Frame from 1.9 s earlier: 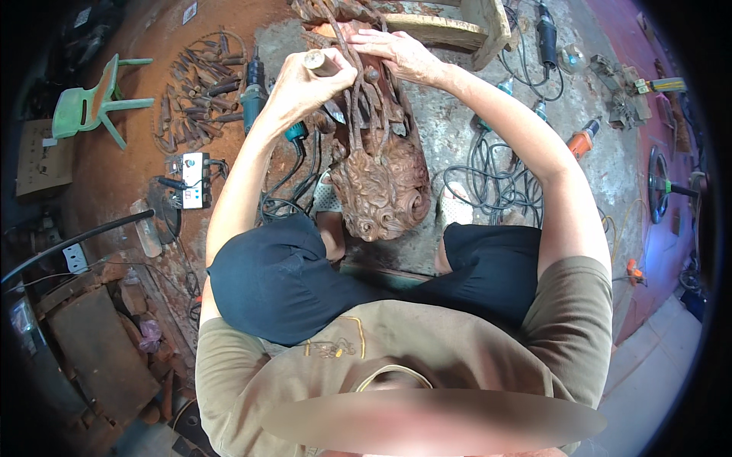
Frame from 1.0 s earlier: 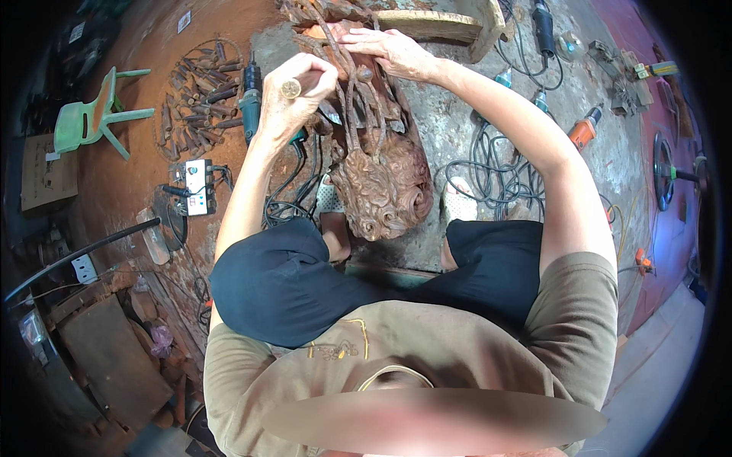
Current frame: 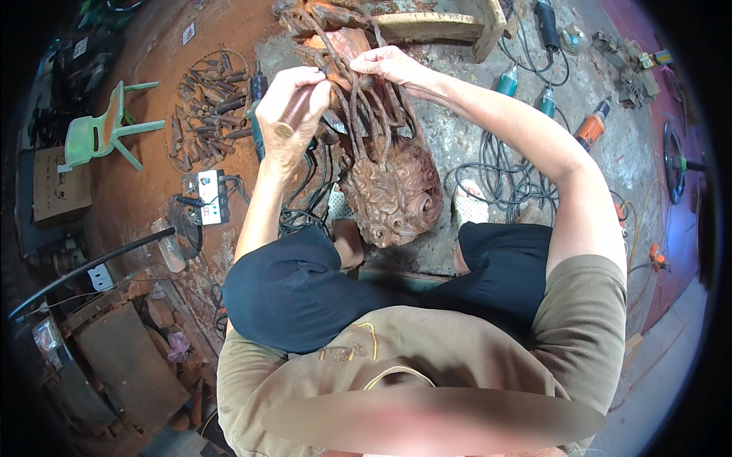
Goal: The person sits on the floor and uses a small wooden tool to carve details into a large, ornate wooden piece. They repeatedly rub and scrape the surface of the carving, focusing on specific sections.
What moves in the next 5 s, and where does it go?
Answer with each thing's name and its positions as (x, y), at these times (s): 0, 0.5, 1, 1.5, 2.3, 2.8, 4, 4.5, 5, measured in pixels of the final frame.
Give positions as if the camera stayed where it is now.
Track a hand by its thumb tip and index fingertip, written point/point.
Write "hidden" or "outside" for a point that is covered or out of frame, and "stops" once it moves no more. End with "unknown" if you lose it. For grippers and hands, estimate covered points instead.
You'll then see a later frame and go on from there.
wooden-handled carving chisel: (296, 111) (295, 120) (251, 115) (284, 101) (261, 118) (273, 87) (274, 102) (273, 74) (272, 75)
large ornate wooden carving: (379, 139) (377, 139) (371, 135) (372, 133) (373, 108) (383, 109) (379, 115) stops
left hand: (326, 88)/(322, 77) (324, 99)/(320, 90) (275, 97)/(271, 92) (309, 85)/(308, 81) (271, 101)/(269, 97) (294, 71)/(293, 64) (297, 82)/(297, 76) (293, 60)/(297, 55) (292, 57)/(295, 52)
right hand: (350, 66)/(347, 70) (352, 64)/(349, 72) (346, 76)/(351, 83) (352, 75)/(351, 80) (366, 38)/(366, 39) (372, 40)/(369, 29) (367, 45)/(369, 35) stops

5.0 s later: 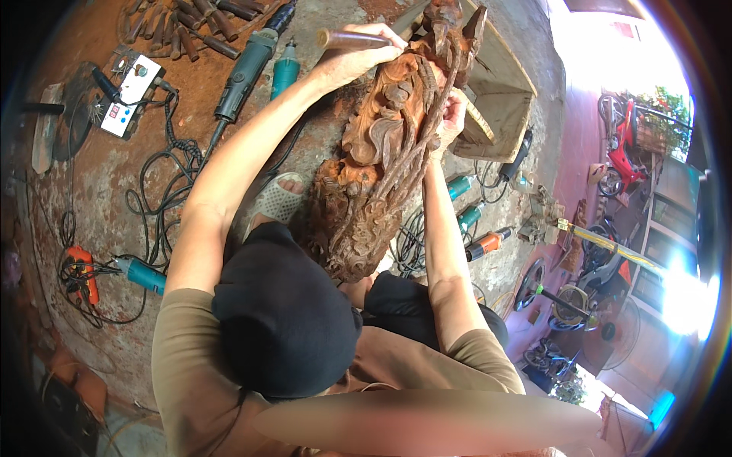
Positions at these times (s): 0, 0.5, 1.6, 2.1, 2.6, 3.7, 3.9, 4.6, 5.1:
wooden-handled carving chisel: (359, 41) (355, 53) (360, 42) (335, 55) (317, 102) (336, 86) (320, 71) (337, 120) (368, 120)
large ornate wooden carving: (384, 149) (386, 149) (390, 150) (384, 150) (381, 155) (384, 155) (390, 155) (408, 162) (397, 162)
left hand: (399, 53)/(402, 50) (391, 69)/(393, 66) (403, 59)/(405, 56) (377, 69)/(381, 66) (358, 105)/(362, 104) (377, 84)/(382, 78) (369, 77)/(376, 76) (391, 117)/(392, 110) (406, 121)/(408, 110)
right hand: (434, 95)/(442, 93) (436, 96)/(444, 87) (446, 111)/(436, 98) (434, 110)/(431, 97) (438, 129)/(427, 112) (435, 135)/(427, 119) (434, 136)/(425, 123) (451, 127)/(441, 125) (423, 136)/(414, 123)

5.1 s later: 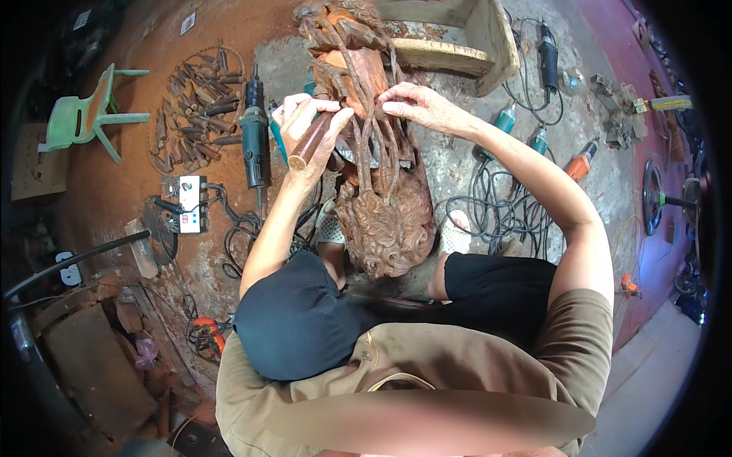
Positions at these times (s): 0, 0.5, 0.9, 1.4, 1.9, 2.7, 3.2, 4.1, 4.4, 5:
wooden-handled carving chisel: (312, 137) (326, 128) (396, 129) (439, 84) (408, 58) (415, 67) (422, 65) (429, 69) (434, 101) (440, 112)
left hand: (349, 113)/(337, 105) (367, 118)/(354, 109) (371, 126)/(354, 95) (339, 106)/(322, 83) (339, 107)/(322, 84) (338, 107)/(321, 84) (336, 106)/(321, 83) stops
right hand: (386, 109)/(380, 102) (386, 127)/(385, 105) (365, 140)/(366, 119) (389, 98)/(386, 88) (378, 64)/(376, 54) (387, 71)/(380, 62) (389, 66)/(383, 63) (393, 71)/(386, 67) (400, 98)/(394, 96) (406, 115)/(398, 110)

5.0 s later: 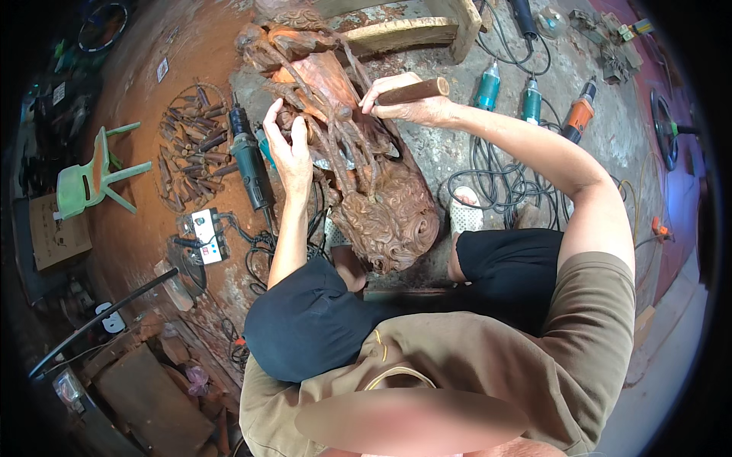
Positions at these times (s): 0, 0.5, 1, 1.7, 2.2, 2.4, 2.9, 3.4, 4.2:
wooden-handled carving chisel: (406, 94) (400, 90) (387, 80) (409, 37) (409, 31) (391, 45) (376, 47) (400, 43) (424, 53)
large ornate wooden carving: (350, 149) (348, 147) (347, 150) (353, 144) (349, 142) (351, 142) (346, 131) (352, 131) (363, 133)
left hand: (296, 119)/(279, 102) (295, 120)/(278, 102) (294, 121)/(272, 102) (301, 117)/(276, 105) (300, 117)/(276, 106) (301, 116)/(276, 106) (306, 116)/(280, 104) (309, 115)/(290, 98) (312, 109)/(301, 91)
right hand: (371, 107)/(363, 105) (367, 103)/(359, 101) (355, 89)/(348, 88) (367, 55)/(361, 51) (378, 26)/(374, 31) (364, 43)/(365, 42) (358, 51)/(357, 46) (378, 51)/(380, 43) (400, 55)/(405, 46)

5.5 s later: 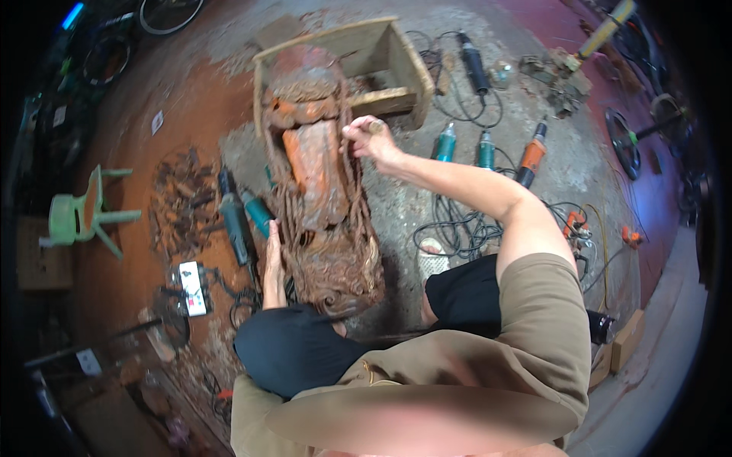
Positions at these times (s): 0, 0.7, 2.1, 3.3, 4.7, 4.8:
wooden-handled carving chisel: (369, 127) (373, 125) (384, 195) (401, 137) (294, 210) (292, 206)
right hand: (343, 129)/(351, 128) (349, 130)/(351, 127) (364, 197)/(366, 198) (383, 147)/(381, 143) (335, 139)/(341, 141) (334, 139)/(341, 141)

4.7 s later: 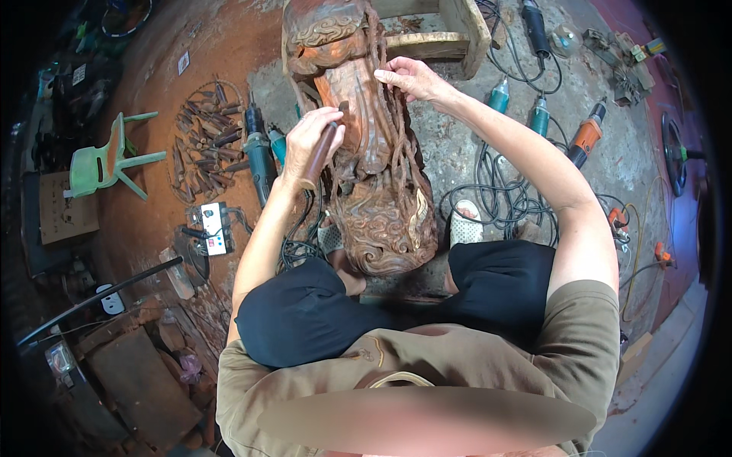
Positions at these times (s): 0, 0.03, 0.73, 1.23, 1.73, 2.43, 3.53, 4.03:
wooden-handled carving chisel: (323, 149) (320, 145) (309, 120) (301, 119) (300, 126) (327, 146) (338, 174) (335, 138)
left hand: (342, 125)/(339, 112) (340, 122)/(338, 109) (339, 105)/(341, 96) (334, 102)/(334, 96) (337, 109)/(334, 103) (350, 126)/(353, 119) (355, 154)/(361, 146) (357, 123)/(358, 116)

